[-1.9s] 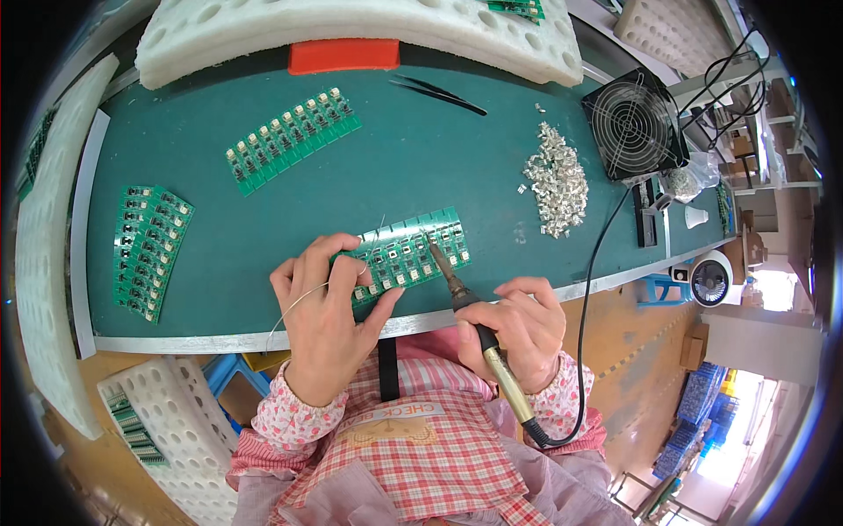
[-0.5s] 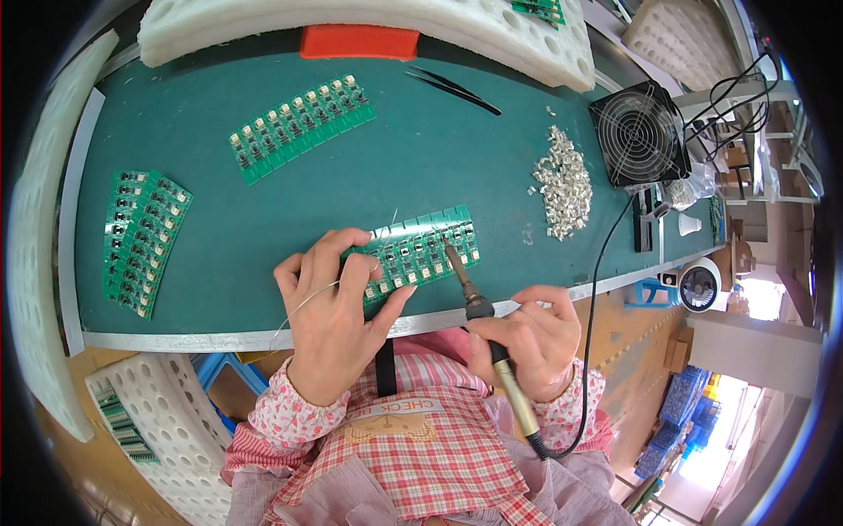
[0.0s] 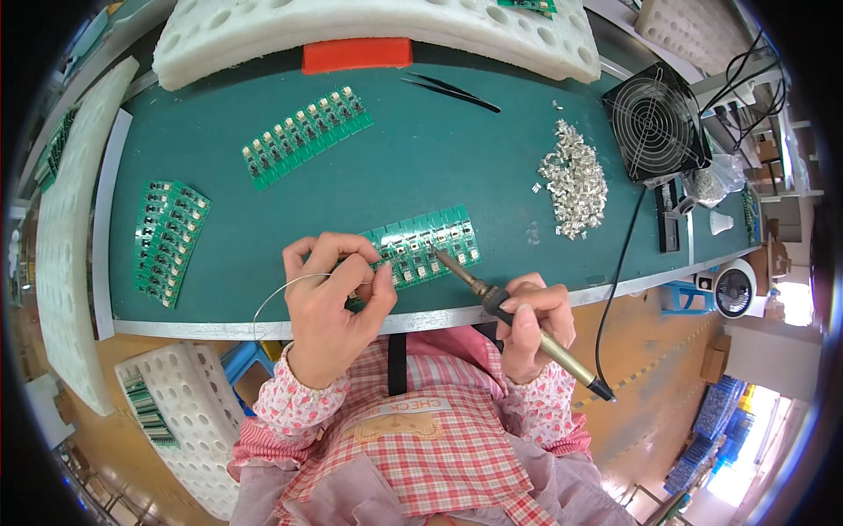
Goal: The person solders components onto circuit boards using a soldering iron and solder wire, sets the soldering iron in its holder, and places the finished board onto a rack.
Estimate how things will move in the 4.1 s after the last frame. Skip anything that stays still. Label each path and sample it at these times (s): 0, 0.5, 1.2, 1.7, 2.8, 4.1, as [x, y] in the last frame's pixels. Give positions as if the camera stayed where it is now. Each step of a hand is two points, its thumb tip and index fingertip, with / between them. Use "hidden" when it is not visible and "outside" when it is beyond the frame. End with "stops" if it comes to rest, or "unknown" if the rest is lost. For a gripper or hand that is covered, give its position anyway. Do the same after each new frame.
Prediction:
soldering iron: [522, 323] [494, 321] [488, 322] [498, 327] [481, 338] [480, 332]
solder wire: [306, 276] [313, 265] [319, 263] [304, 270] [321, 269] [320, 267]
right hand: [513, 307]/[512, 302] [470, 300]/[476, 300] [465, 305]/[472, 305] [480, 306]/[485, 308] [461, 316]/[468, 313] [458, 313]/[467, 308]

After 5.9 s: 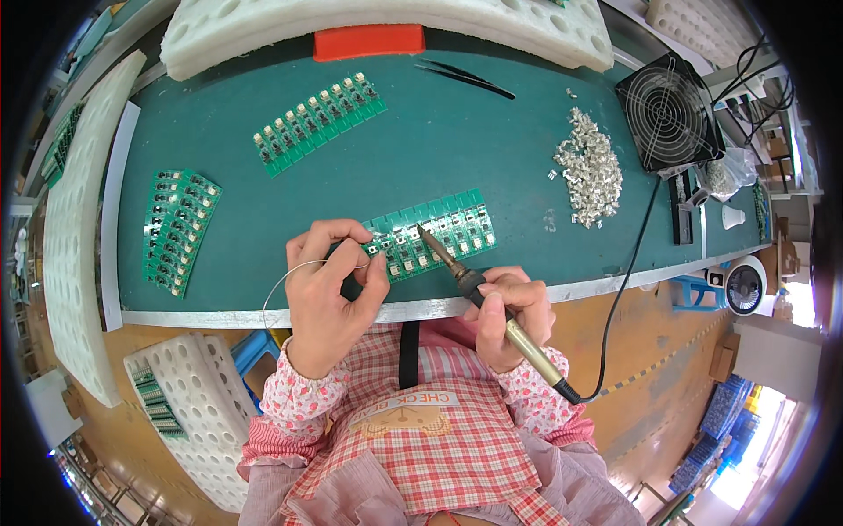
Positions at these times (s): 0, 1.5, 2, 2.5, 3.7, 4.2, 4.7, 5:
soldering iron: [495, 313] [480, 317] [479, 318] [483, 334] [458, 325] [472, 330] [453, 330] [466, 336]
right hand: [475, 296]/[489, 294] [453, 295]/[466, 293] [455, 299]/[468, 300] [459, 313]/[472, 311] [434, 308]/[448, 307] [446, 308]/[457, 304] [429, 307]/[442, 311] [441, 314]/[454, 315]

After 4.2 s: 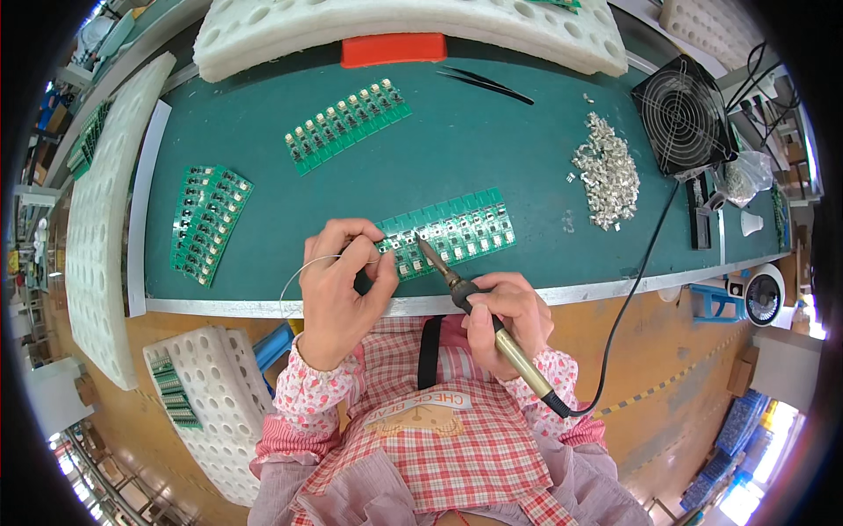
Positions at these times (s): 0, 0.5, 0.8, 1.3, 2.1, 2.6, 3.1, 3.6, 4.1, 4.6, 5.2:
soldering iron: [490, 326] [472, 326] [484, 331] [477, 332] [465, 328] [482, 336] [464, 331] [453, 330] [454, 334] [488, 321] [517, 212]
solder wire: [323, 256] [335, 249] [332, 250] [325, 257] [322, 252] [310, 259] [316, 257] [321, 257] [302, 262] [307, 261] [309, 249]
left hand: [382, 258]/[369, 270] [391, 253]/[380, 264] [389, 254]/[379, 265] [382, 260]/[372, 269] [380, 252]/[368, 263] [368, 253]/[360, 267] [370, 254]/[364, 261] [371, 252]/[368, 256] [352, 246]/[348, 261] [371, 257]/[356, 265] [396, 277]/[365, 223]
right hand: [466, 304]/[477, 299] [450, 303]/[462, 306] [461, 309]/[474, 309] [452, 314]/[464, 311] [439, 306]/[452, 306] [458, 318]/[471, 313] [436, 310]/[449, 305] [427, 309]/[441, 308] [430, 312]/[443, 313] [462, 310]/[472, 301] [483, 260]/[501, 184]

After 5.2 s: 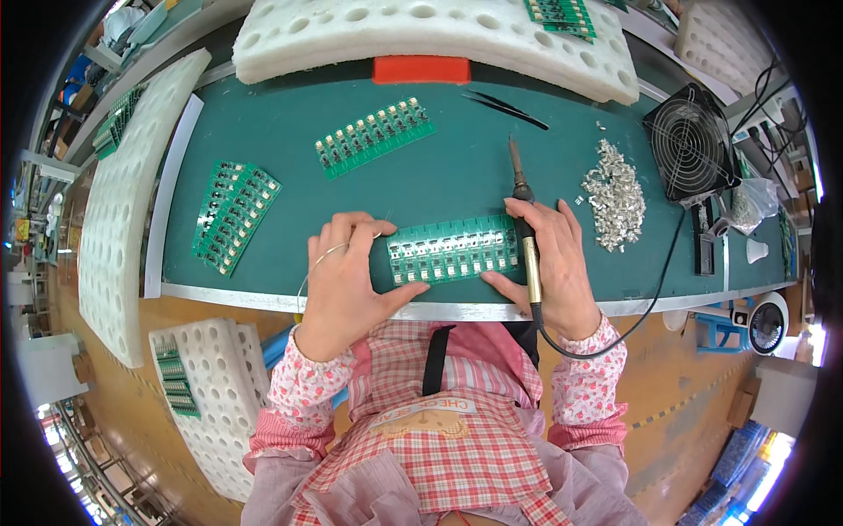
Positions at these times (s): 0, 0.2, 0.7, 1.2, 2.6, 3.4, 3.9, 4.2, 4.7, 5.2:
soldering iron: [527, 229] [535, 230] [538, 237] [548, 228] [570, 299] [516, 347] [511, 347] [509, 346] [508, 349] [516, 354]
solder wire: [329, 250] [332, 249] [336, 274] [344, 282] [351, 280] [362, 226] [365, 225] [363, 224] [357, 234] [350, 264]
left hand: [409, 284]/[384, 230] [416, 282]/[387, 225] [417, 283]/[395, 234] [431, 284]/[416, 246] [428, 282]/[399, 262] [422, 262]/[411, 263] [427, 264]/[406, 269] [426, 263]/[405, 267] [420, 266]/[403, 272] [401, 273]/[391, 282]
right hand: [492, 273]/[513, 202] [495, 277]/[522, 207] [498, 271]/[526, 215] [497, 271]/[538, 206] [539, 289]/[549, 270] [496, 332]/[503, 324] [491, 330]/[496, 325] [493, 329]/[493, 324] [488, 331]/[492, 323] [495, 336]/[501, 330]

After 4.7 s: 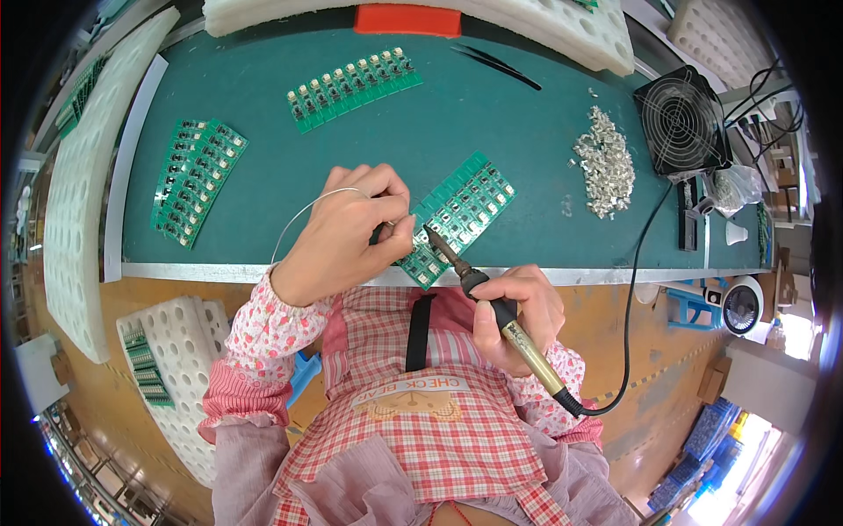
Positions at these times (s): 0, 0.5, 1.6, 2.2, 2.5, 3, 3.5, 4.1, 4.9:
soldering iron: [501, 316] [510, 321] [477, 299] [586, 243] [590, 241] [579, 233] [552, 240] [523, 225] [560, 230]
solder wire: [332, 192] [325, 225] [375, 304] [326, 230] [238, 256] [222, 160] [334, 129] [455, 225] [358, 253]
green circuit board panel: [450, 221] [450, 221] [450, 221] [444, 213] [334, 195] [209, 181] stops
green circuit board panel: [353, 89] [353, 89] [353, 89] [353, 89] [353, 89] [353, 89] [405, 139] [462, 195] [449, 193]
left hand: [402, 227]/[383, 233] [381, 234]/[370, 244] [431, 310]/[422, 311] [419, 268]/[382, 208] [313, 249]/[275, 202] [295, 152]/[252, 109] [373, 171]/[357, 134] [473, 239]/[462, 222] [213, 303]/[229, 301]
right hand: [478, 296]/[483, 288] [486, 301]/[494, 295] [464, 314]/[459, 294] [566, 224]/[567, 214] [582, 227]/[574, 216] [569, 221]/[565, 211] [535, 223]/[549, 214] [492, 241]/[505, 229] [524, 245]/[549, 236]

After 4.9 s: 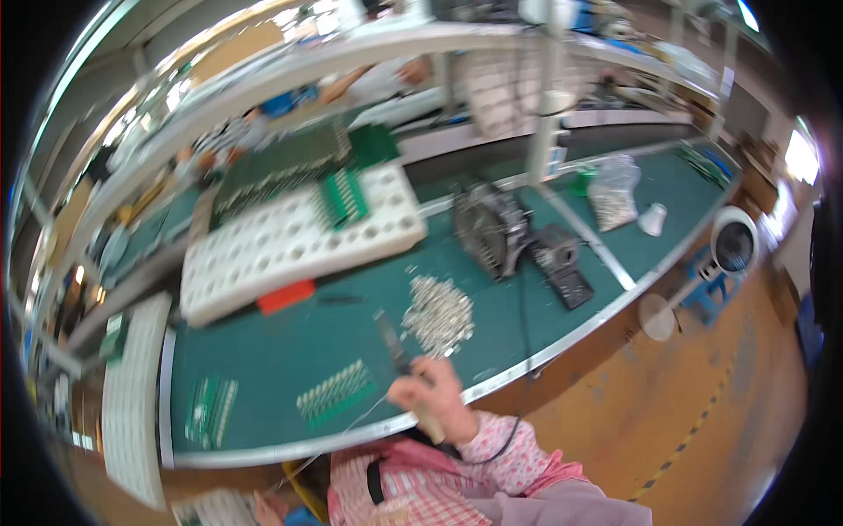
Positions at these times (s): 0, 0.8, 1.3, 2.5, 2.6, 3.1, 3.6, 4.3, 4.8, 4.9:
soldering iron: [411, 381] [373, 355] [357, 403] [396, 415] [419, 412] [412, 383] [405, 385] [422, 382] stops
solder wire: [329, 442] [274, 307] [323, 434] [325, 440] [327, 438] [295, 403] [316, 405] [297, 397] [295, 403] [295, 403]
right hand: [393, 402]/[396, 390] [356, 362]/[359, 359] [346, 415]/[340, 409] [400, 436]/[382, 424] [416, 425]/[399, 413] [403, 390]/[391, 370] [397, 410]/[385, 398] [412, 385]/[402, 372] stops

